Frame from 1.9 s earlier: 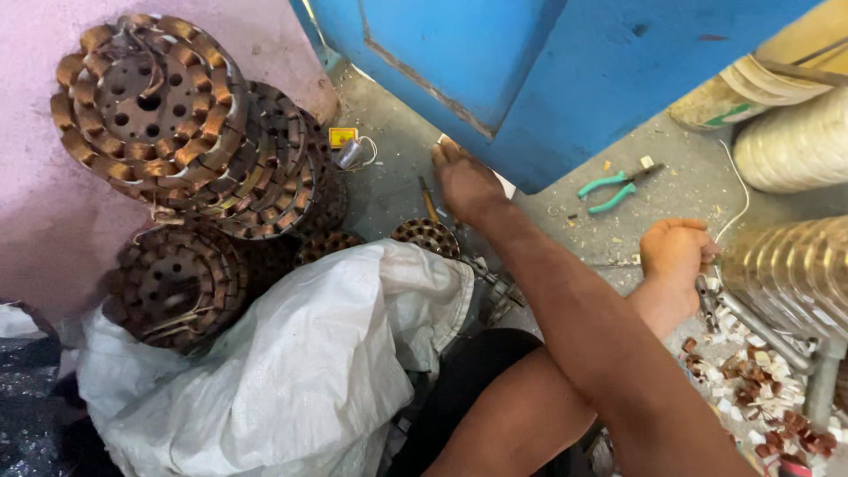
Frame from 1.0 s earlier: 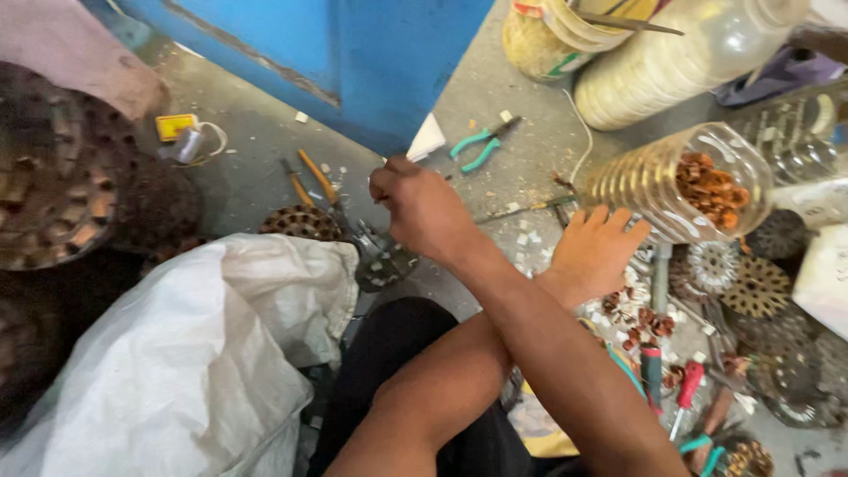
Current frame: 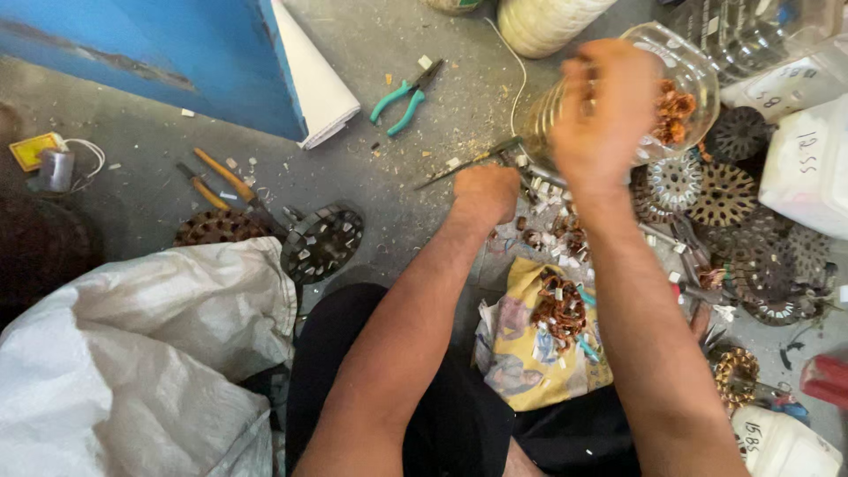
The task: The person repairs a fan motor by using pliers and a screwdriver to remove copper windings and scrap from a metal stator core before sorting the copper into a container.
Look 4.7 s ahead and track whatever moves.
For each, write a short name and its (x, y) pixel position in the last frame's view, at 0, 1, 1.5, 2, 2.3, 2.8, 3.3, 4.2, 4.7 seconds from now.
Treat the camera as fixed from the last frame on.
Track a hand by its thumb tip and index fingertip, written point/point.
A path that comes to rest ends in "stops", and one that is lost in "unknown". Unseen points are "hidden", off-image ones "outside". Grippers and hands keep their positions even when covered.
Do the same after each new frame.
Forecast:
small bunch of copper coils: hidden hidden hidden hidden hidden (544, 237) (591, 217) (608, 233) (581, 226)
bunch of wire and sleeve scraps: hidden hidden hidden hidden (550, 222) (523, 193) (561, 203) (528, 205) (513, 206)
left hand: (502, 197)/(504, 193) (473, 228)/(478, 209) (539, 243)/(538, 227) (531, 244)/(550, 221) (552, 244)/(558, 227) (526, 201)/(517, 189) (580, 230)/(587, 202) (530, 259)/(556, 241) (496, 213)/(505, 200)
right hand: (578, 73)/(586, 66) (567, 226)/(571, 217) (559, 245)/(536, 249) (712, 108)/(725, 89) (587, 257)/(597, 230) (535, 249)/(540, 227) (578, 241)/(597, 212) (602, 233)/(609, 218) (577, 226)/(579, 222)

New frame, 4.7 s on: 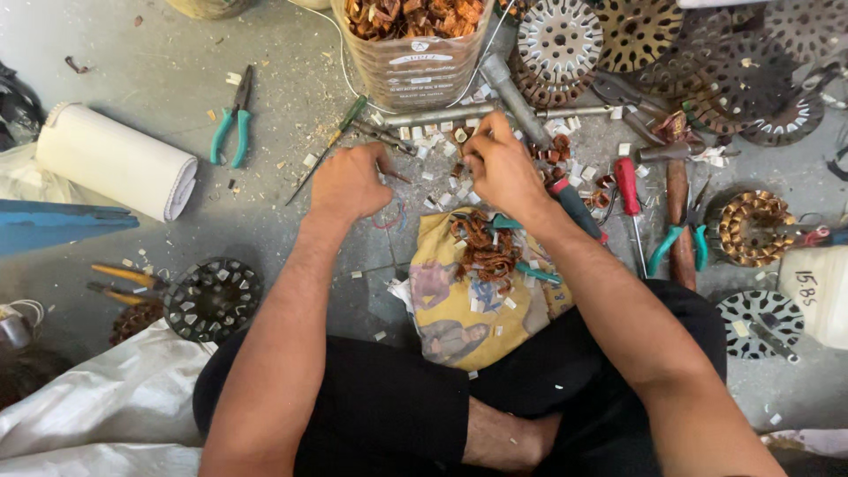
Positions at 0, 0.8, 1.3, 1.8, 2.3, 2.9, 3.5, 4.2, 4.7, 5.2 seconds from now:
small bunch of copper coils: (472, 159) (463, 144) (478, 149) (466, 159) (448, 153) (462, 163) (460, 161) (452, 166) outside hidden
bunch of wire and sleeve scraps: (392, 174) (434, 179) (442, 174) (417, 159) (414, 162) (415, 168) (418, 165) (404, 163) (411, 167) (411, 161)
left hand: (376, 190)/(382, 172) (470, 170)/(442, 157) (455, 184)/(450, 166) (425, 169)/(420, 138) (433, 162)/(414, 150) (436, 170)/(435, 162) (429, 162)/(431, 169) (425, 170)/(417, 165) stops
right hand: (468, 161)/(468, 155) (485, 115)/(476, 122) (502, 109)/(496, 120) (441, 161)/(450, 158) (445, 151)/(449, 150) (448, 169)/(451, 150) (453, 158)/(475, 138) (433, 174)/(435, 164) outside (523, 285)/(523, 234)

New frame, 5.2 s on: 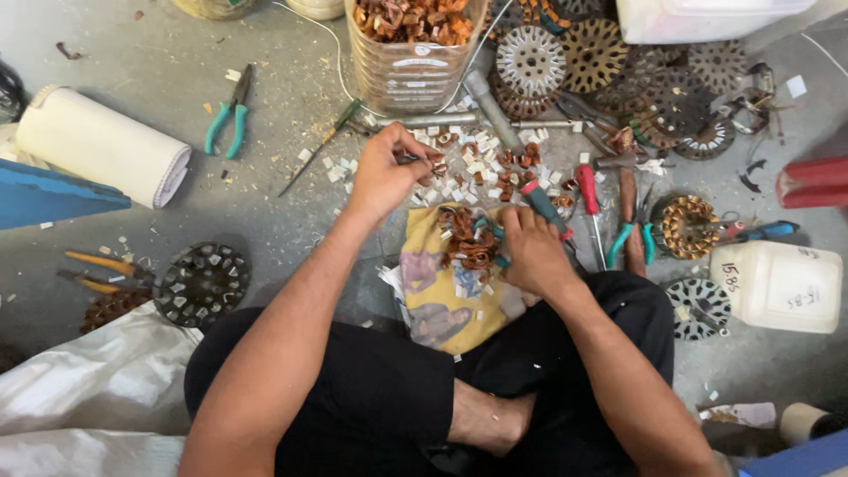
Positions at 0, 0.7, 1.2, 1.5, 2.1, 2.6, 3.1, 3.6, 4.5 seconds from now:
left hand: (427, 167)/(418, 158) (420, 172)/(415, 163) (417, 185)/(421, 177) (403, 232)/(405, 217) (436, 262)/(433, 244) (471, 262)/(465, 243) (467, 259)/(461, 252) (460, 255)/(462, 252) (459, 285)/(462, 278)
right hand: (511, 274)/(511, 226) (460, 281)/(475, 219) (467, 276)/(438, 248) (480, 271)/(448, 247) (481, 263)/(477, 233) (480, 266)/(473, 235) (473, 260)/(474, 232) (475, 257)/(476, 231) (478, 250)/(478, 233)

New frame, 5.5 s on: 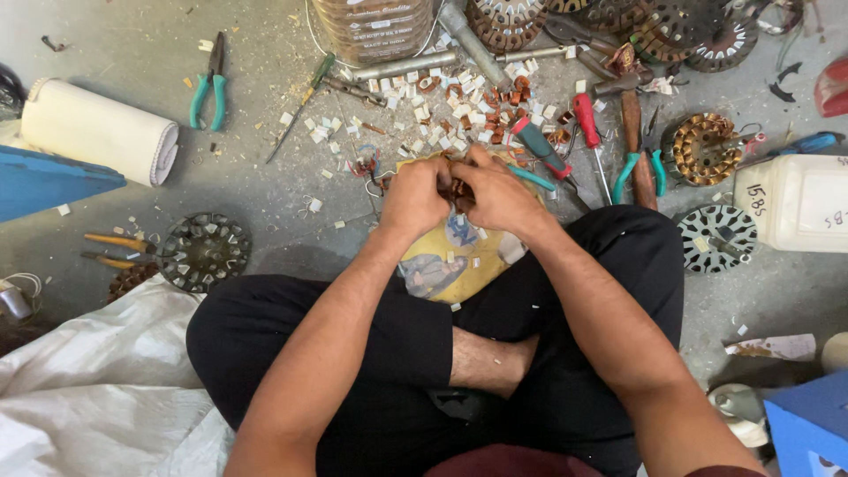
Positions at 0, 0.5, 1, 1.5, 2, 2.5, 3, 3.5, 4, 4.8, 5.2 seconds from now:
large tangle of copper windings: (458, 189) (490, 163) (491, 154) (485, 158) (499, 138) (492, 145) (491, 151) (489, 149) (489, 149) (492, 144) (501, 140)
left hand: (443, 196)/(445, 184) (470, 167)/(464, 157) (438, 168)/(445, 141) (471, 165)/(461, 164) (458, 151)/(448, 152) (471, 171)/(469, 162) (456, 153)/(457, 144) (456, 166)/(457, 143) (440, 162)/(441, 144) (475, 186)/(477, 169) (457, 186)/(458, 176)
right hand: (464, 208)/(451, 178) (485, 173)/(472, 153) (501, 140)/(484, 133) (489, 153)/(474, 144) (527, 128)/(499, 118) (511, 138)/(485, 128) (508, 140)/(483, 132) (508, 138)/(484, 132) (508, 138)/(485, 131) (513, 128)/(489, 123) (528, 119)/(507, 112)

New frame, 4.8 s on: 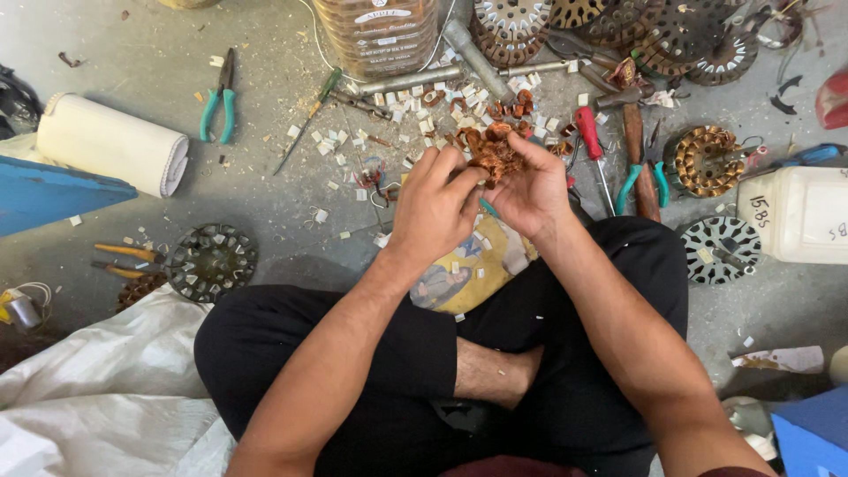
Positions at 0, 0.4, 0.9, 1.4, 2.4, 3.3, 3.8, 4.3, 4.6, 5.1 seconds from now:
large tangle of copper windings: (494, 151) (504, 146) outside outside hidden hidden hidden hidden hidden hidden
few small copper coil bits: hidden hidden hidden hidden (472, 132) (467, 140) (480, 112) (477, 124) (463, 135) (452, 121)
left hand: (478, 194)/(481, 176) (461, 193)/(462, 184) (434, 137)/(428, 134) (428, 132)/(423, 133) (421, 164)/(409, 139) (346, 178)/(348, 166) (340, 155)/(352, 144) (337, 141)/(354, 119) (356, 170)/(352, 155) (370, 145)/(365, 121)
right hand: (516, 135)/(493, 130) (532, 127)/(510, 119) outside outside (471, 140)/(469, 126) (464, 149)/(467, 137) (471, 115)/(476, 103) (462, 134)/(459, 126) (469, 122)/(456, 111) (448, 121)/(441, 111)

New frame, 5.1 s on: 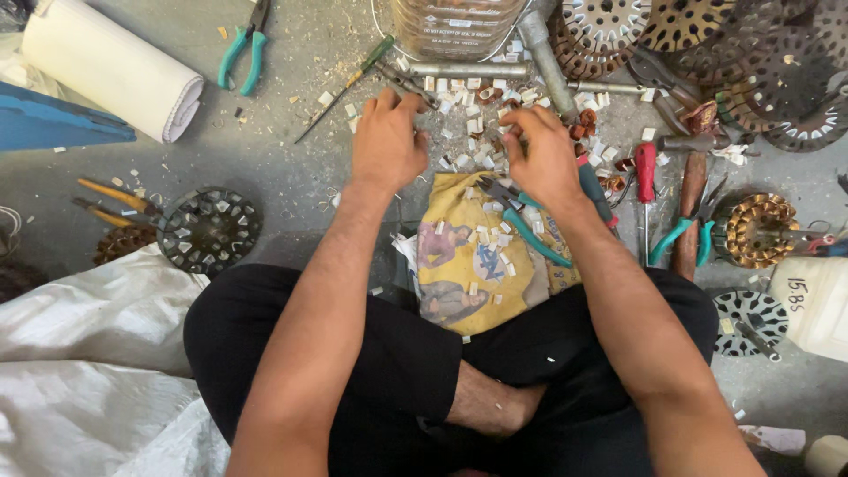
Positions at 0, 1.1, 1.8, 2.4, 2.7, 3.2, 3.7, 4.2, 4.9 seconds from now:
few small copper coil bits: (514, 135) (490, 137) (490, 131) (494, 102) (502, 119) (524, 94) (530, 100) (524, 93) (516, 111)
left hand: (420, 141)/(420, 115) (430, 127)/(424, 113) (444, 152)/(455, 124) (458, 147)/(461, 117) (462, 151)/(458, 112) (469, 163)/(464, 143) (463, 137)/(455, 137) (444, 151)/(445, 140) (450, 127)/(451, 111)
right hand: (510, 135)/(505, 122) (477, 146)/(482, 125) (488, 141)/(485, 124) (497, 111)/(493, 91) (483, 138)/(478, 117) (509, 96)/(510, 86) (524, 93)/(525, 87) (513, 96)/(519, 87) (527, 119)/(514, 104)

